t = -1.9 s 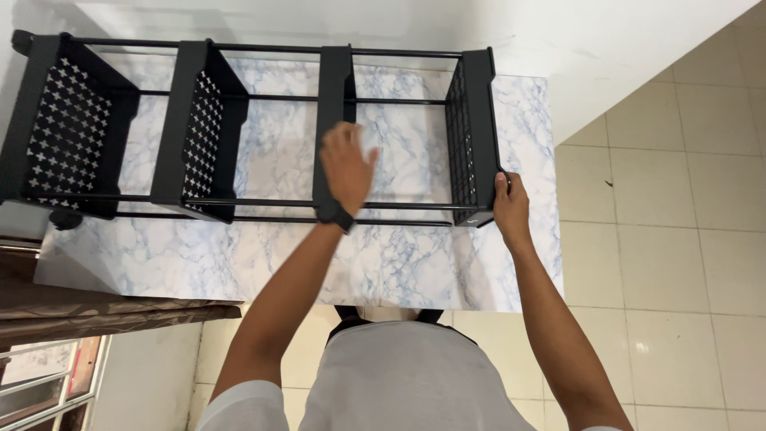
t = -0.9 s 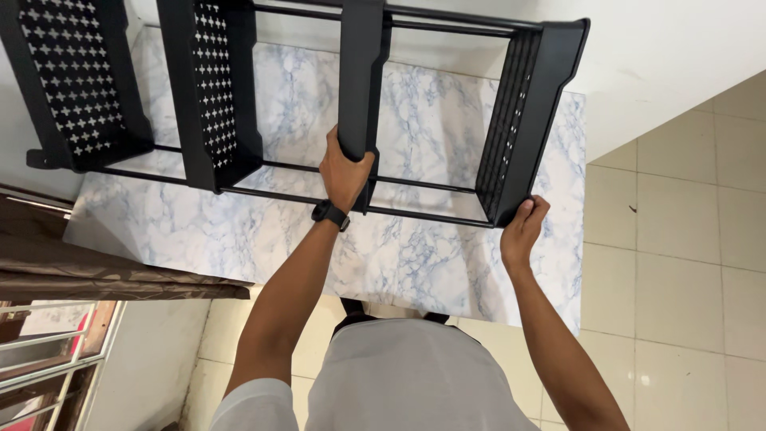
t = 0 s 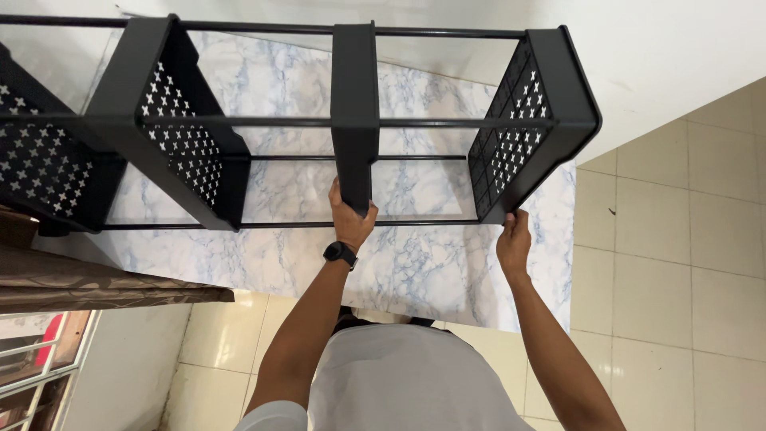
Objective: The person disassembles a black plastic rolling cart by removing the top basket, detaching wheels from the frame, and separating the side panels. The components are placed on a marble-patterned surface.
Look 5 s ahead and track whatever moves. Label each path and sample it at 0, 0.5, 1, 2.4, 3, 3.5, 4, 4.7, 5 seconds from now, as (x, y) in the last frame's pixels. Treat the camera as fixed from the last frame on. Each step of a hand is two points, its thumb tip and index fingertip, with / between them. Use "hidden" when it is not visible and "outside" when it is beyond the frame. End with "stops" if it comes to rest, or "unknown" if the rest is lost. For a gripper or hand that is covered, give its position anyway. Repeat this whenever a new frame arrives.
black rolling cart frame: (215, 138) (216, 134) (214, 130) (255, 119) stops
black perforated plastic basket: (530, 126) (525, 145) (522, 145) (546, 140) (546, 144) (561, 148) (552, 151) (568, 152) (559, 176)
left hand: (368, 201)/(338, 177) (365, 202)/(334, 180) (362, 217)/(331, 207) (541, 191)/(520, 174) (544, 191)/(518, 178) (538, 189)/(518, 178) (528, 188)/(519, 176) stops
right hand: (510, 214)/(511, 211) (495, 224)/(501, 210) (499, 226)/(502, 206) (591, 170)/(586, 156) (594, 171)/(571, 177) (613, 182)/(593, 183) (592, 178)/(573, 181) (641, 189)/(626, 185) (620, 215)/(618, 208)

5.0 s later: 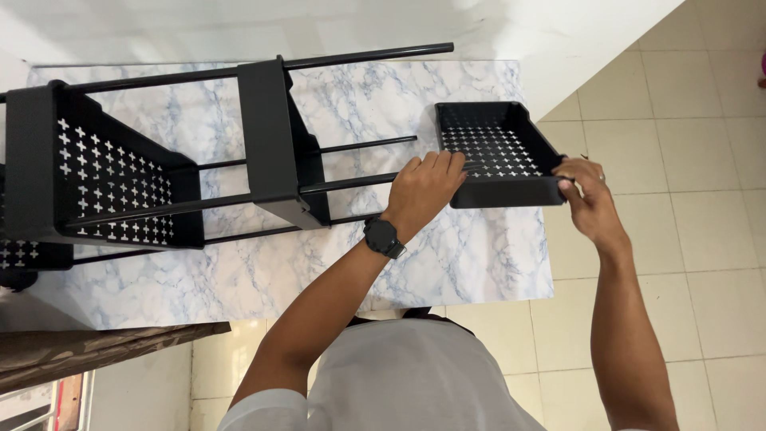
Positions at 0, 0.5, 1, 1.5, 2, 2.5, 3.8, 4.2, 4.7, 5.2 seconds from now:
black rolling cart frame: (162, 165) (168, 165) (172, 168) (173, 165) (165, 169) (128, 186) (49, 171) (46, 170) (54, 159) (37, 138)
black perforated plastic basket: (498, 153) (496, 169) (488, 175) (490, 175) (495, 167) (496, 167) (454, 173) stops
left hand: (463, 172)/(451, 163) (460, 173)/(450, 163) (458, 174)/(447, 165) (460, 175)/(450, 165) (457, 176)/(449, 168) (445, 189)/(450, 161) (59, 152)/outside (62, 143)/outside (62, 150)/outside (62, 147)/outside
right hand: (560, 181)/(558, 175) (554, 228)/(552, 222) (532, 243)/(531, 235) (450, 245)/(459, 230) (457, 229)/(465, 220) (462, 229)/(469, 217) (239, 176)/(239, 165) (220, 129)/(236, 91) (260, 128)/(281, 90) (277, 133)/(295, 106)

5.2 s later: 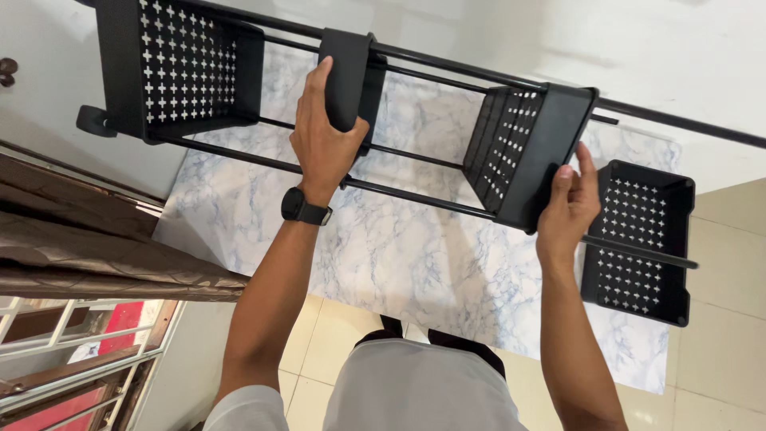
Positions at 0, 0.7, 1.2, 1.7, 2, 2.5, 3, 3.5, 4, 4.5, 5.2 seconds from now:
black rolling cart frame: (353, 105) (347, 112) (350, 116) (355, 126) (356, 131) (355, 128) (360, 120) (358, 120) (358, 125) (364, 125) (368, 126)
black caster wheel: (90, 26) (80, 44) (88, 85) (127, 141) (144, 155) (142, 161) (162, 144) (164, 153) (161, 164) stops
left hand: (357, 117)/(327, 58) (343, 147)/(308, 113) (346, 171)/(312, 150) (352, 200)/(309, 184) (357, 210)/(312, 195) (357, 210)/(313, 200) (362, 196)/(318, 183) (360, 200)/(316, 189) (362, 204)/(319, 196) (368, 206)/(325, 198) (376, 210)/(339, 196)
right hand: (562, 166)/(578, 144) (539, 192)/(548, 174) (526, 212)/(524, 203) (503, 237)/(497, 245) (493, 245)/(488, 240) (488, 242)/(483, 237) (489, 233)/(487, 221) (488, 236)/(484, 230) (494, 238)/(491, 235) (496, 239)/(490, 239) (499, 238)/(504, 227)

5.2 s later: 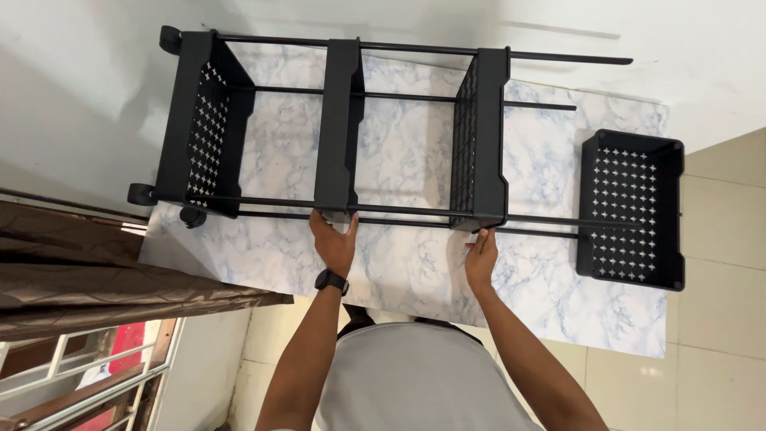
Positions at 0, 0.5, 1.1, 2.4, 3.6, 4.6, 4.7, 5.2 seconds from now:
black rolling cart frame: (341, 132) (343, 133) (352, 129) (434, 137) (452, 143) (409, 140) stops
black caster wheel: (141, 194) (146, 184) (150, 185) (237, 199) (255, 197) (244, 196) stops
left hand: (357, 215)/(319, 206) (357, 214)/(321, 202) (368, 207)/(331, 196) (449, 225)/(410, 211) (428, 248)/(422, 228) (252, 202)/(238, 176) stops
right hand: (483, 229)/(487, 218) (482, 230)/(483, 220) (500, 217)/(489, 220) (610, 238)/(594, 241) (572, 246)/(598, 245) (242, 208)/(233, 179) (246, 205)/(237, 178) (249, 203)/(244, 181)

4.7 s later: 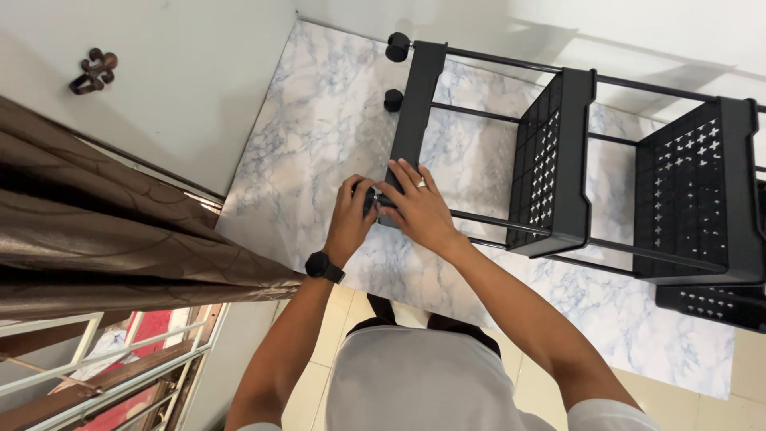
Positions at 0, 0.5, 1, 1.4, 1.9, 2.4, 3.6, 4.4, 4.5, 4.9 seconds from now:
black rolling cart frame: (554, 163) (553, 163) (553, 163) (558, 159) (551, 165) (549, 167) (570, 150) (576, 154) stops
black caster wheel: (365, 196) (369, 195) (368, 201) (368, 200) (368, 193) (365, 196) (291, 216) (284, 224) stops
left hand: (376, 206)/(373, 179) (377, 209)/(376, 181) (376, 210)/(376, 192) (374, 214)/(376, 200) (374, 203)/(372, 188) (371, 203)/(371, 201) (302, 216)/(283, 206) (307, 206)/(296, 197) (335, 209)/(323, 195) (431, 217)/(393, 176)
right hand: (380, 210)/(377, 181) (381, 208)/(379, 185) (381, 208)/(382, 192) (379, 216)/(378, 193) (382, 209)/(383, 188) (381, 208)/(381, 187) (407, 191)/(408, 168) (433, 198)/(436, 172) (458, 198)/(464, 177) (626, 267)/(660, 273)

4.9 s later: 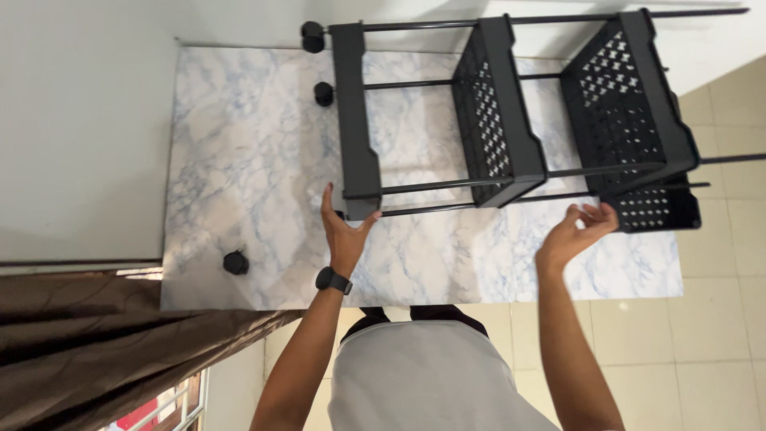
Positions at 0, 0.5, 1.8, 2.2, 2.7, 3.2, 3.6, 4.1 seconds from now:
black rolling cart frame: (498, 115) (495, 114) (490, 132) (501, 112) (466, 94) (462, 92) (466, 92) (454, 88)
black perforated plastic basket: (646, 192) (646, 192) (646, 192) (646, 192) (646, 206) (652, 233) stops
left hand: (378, 215)/(327, 188) (380, 204)/(340, 193) (342, 175)/(281, 151) (332, 127)/(275, 93) (294, 101)/(250, 90) (302, 76)/(248, 60) (234, 132)/(201, 112) (315, 174)/(274, 167)
right hand: (571, 207)/(601, 203) (624, 185)/(669, 172) (725, 100)/(738, 72) (716, 183)/(718, 178) (611, 236)/(618, 238) (611, 257)/(626, 249) (505, 174)/(509, 152) (465, 138)/(463, 140)

